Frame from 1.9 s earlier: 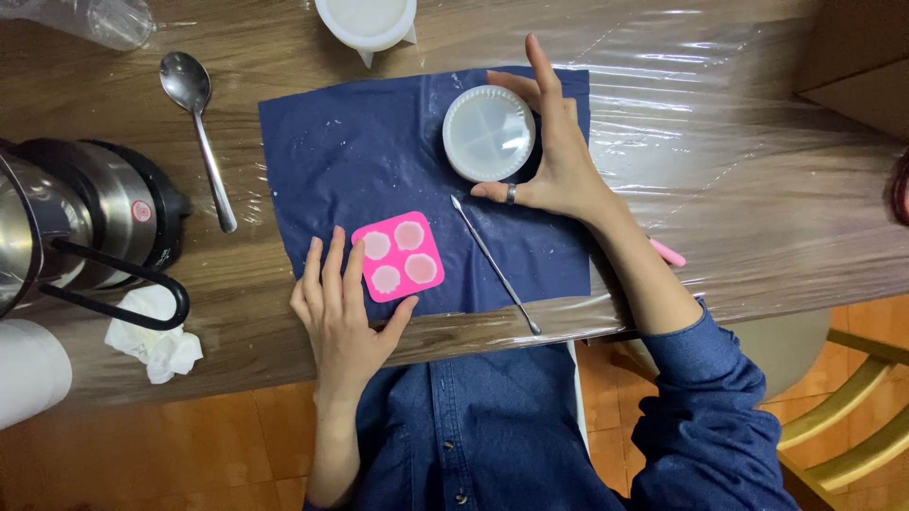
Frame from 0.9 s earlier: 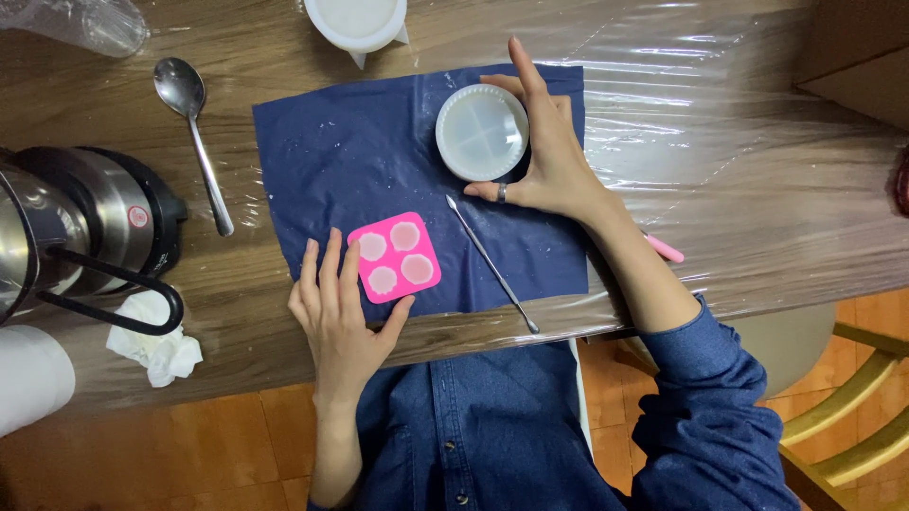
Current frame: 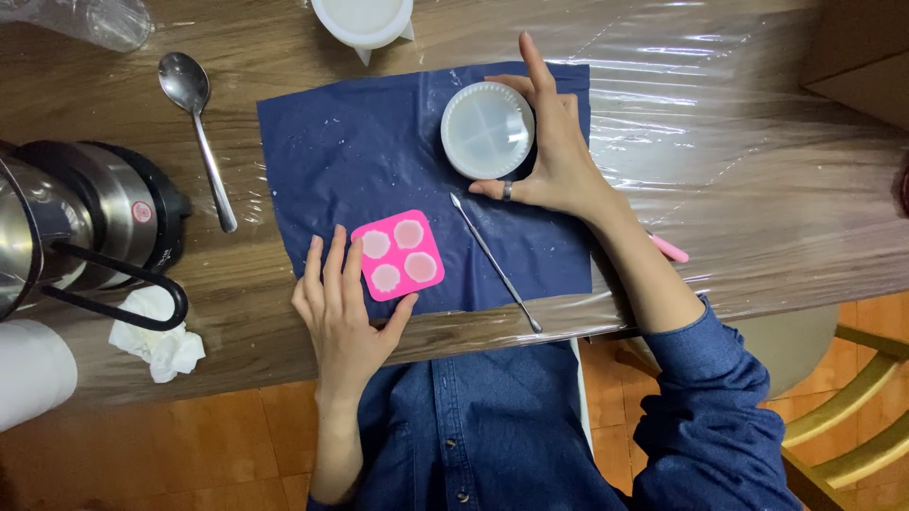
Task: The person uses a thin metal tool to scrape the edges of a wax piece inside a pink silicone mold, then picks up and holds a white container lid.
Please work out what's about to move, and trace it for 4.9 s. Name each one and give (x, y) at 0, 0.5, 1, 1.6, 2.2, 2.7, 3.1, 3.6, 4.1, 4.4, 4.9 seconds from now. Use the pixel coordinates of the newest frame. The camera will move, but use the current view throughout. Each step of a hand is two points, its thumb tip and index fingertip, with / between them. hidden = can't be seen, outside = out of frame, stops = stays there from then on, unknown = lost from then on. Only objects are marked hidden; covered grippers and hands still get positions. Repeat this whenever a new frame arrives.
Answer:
left hand: (415, 294)/(357, 239) (452, 319)/(399, 231) (393, 88)/(419, 56) (430, 55)/(466, 34) (421, 71)/(470, 46) (421, 76)/(474, 51) (423, 77)/(468, 52) (423, 81)/(466, 51) (424, 82)/(458, 49) (426, 86)/(459, 53) (431, 86)/(474, 59)
right hand: (468, 192)/(528, 41) (471, 200)/(533, 39) (554, 73)/(530, 34) (560, 82)/(507, 56) (560, 80)/(499, 53) (556, 80)/(499, 57) stops

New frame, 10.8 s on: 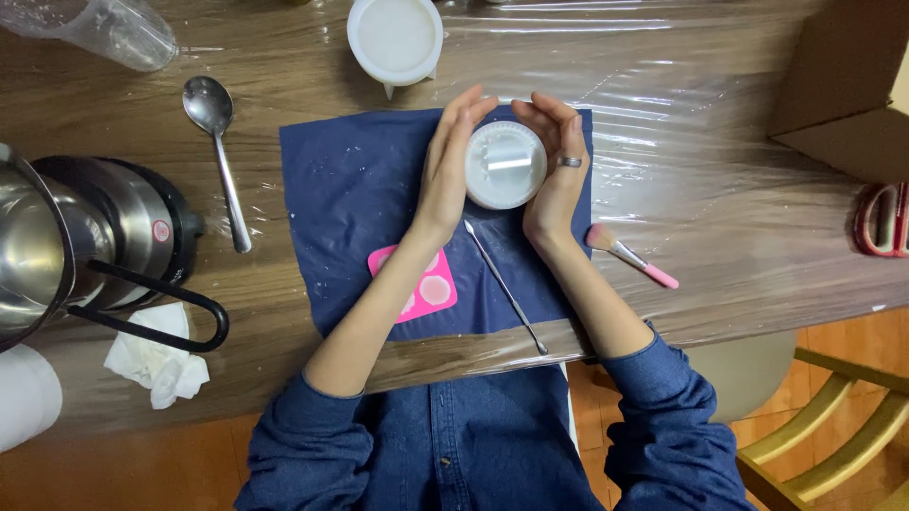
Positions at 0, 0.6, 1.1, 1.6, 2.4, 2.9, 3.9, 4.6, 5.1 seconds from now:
left hand: (464, 111)/(480, 89) (460, 116)/(489, 86) (465, 124)/(468, 78) (473, 127)/(471, 82) (473, 125)/(472, 86) (473, 117)/(470, 86) (478, 123)/(474, 100) stops
right hand: (577, 122)/(537, 99) (566, 121)/(521, 101) (574, 118)/(530, 100) (575, 118)/(532, 97) (568, 117)/(528, 97) (573, 107)/(564, 90) (531, 121)/(527, 103) stops

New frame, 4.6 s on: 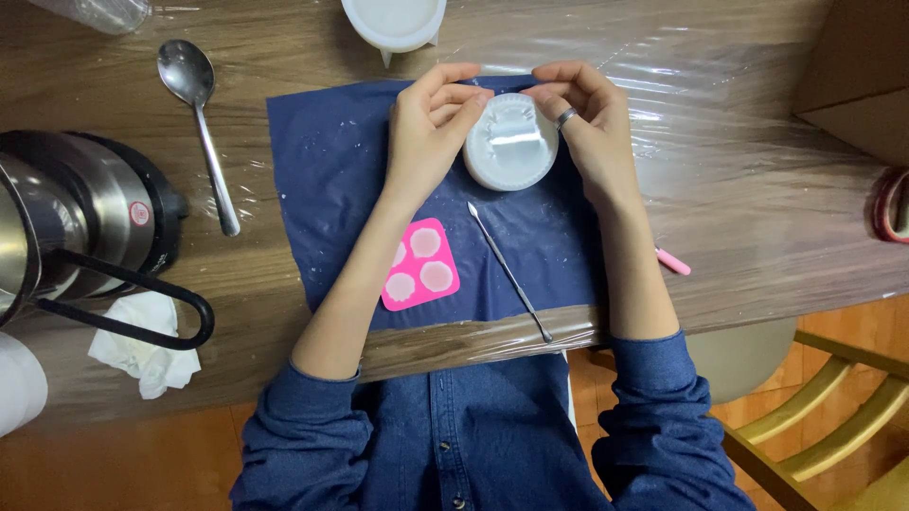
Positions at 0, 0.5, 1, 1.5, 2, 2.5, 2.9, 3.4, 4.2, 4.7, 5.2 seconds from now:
left hand: (484, 98)/(482, 74) (486, 96)/(481, 73) (486, 97)/(482, 74) (482, 96)/(482, 74) (488, 95)/(481, 73) (469, 112)/(482, 74) (470, 110)/(481, 73) (491, 98)/(482, 72) (505, 123)/(491, 73) stops
right hand: (543, 97)/(537, 75) (546, 96)/(534, 76) (560, 75)/(531, 77) (561, 74)/(531, 74) (562, 71)/(531, 76) stops

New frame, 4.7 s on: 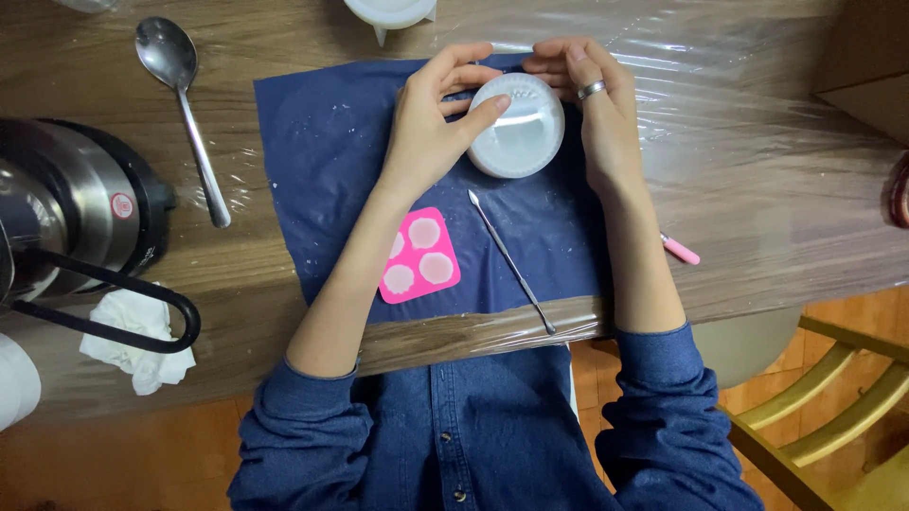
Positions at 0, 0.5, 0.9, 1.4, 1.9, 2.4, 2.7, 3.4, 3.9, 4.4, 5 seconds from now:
left hand: (507, 101)/(493, 52) (508, 103)/(493, 51) (501, 85)/(492, 50) (487, 90)/(486, 43) (493, 114)/(499, 46) (495, 113)/(499, 45) (493, 114)/(497, 46) (496, 111)/(497, 44) (497, 107)/(496, 44) (499, 111)/(496, 47) (496, 103)/(497, 48)

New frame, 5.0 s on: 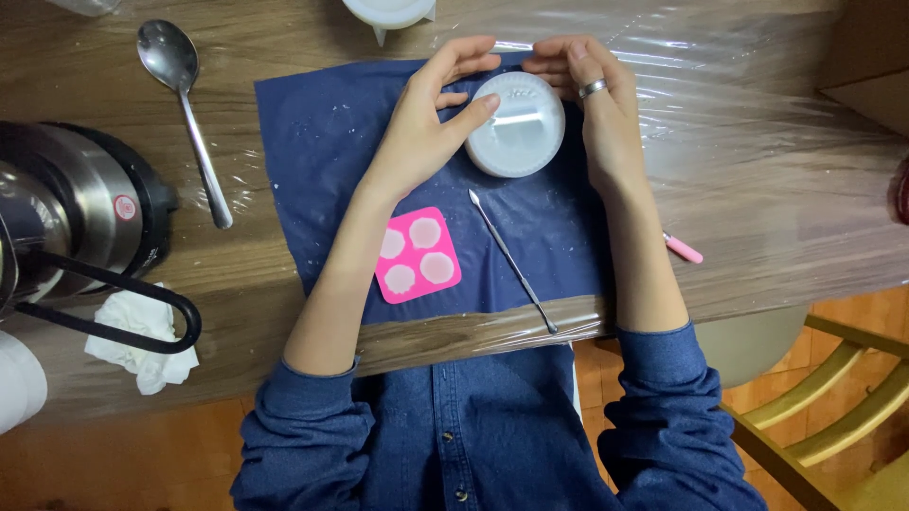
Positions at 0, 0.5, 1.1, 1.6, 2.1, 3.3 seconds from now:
left hand: (496, 102)/(497, 46) (556, 188)/(540, 55) (533, 182)/(539, 65) (537, 194)/(530, 55) (525, 194)/(523, 52) (477, 66)/(499, 14)
right hand: (576, 43)/(535, 52) (576, 45)/(535, 58) (654, 29)/(610, 30) (658, 30)/(615, 28) (655, 31)/(612, 31) (633, 35)/(557, 15)

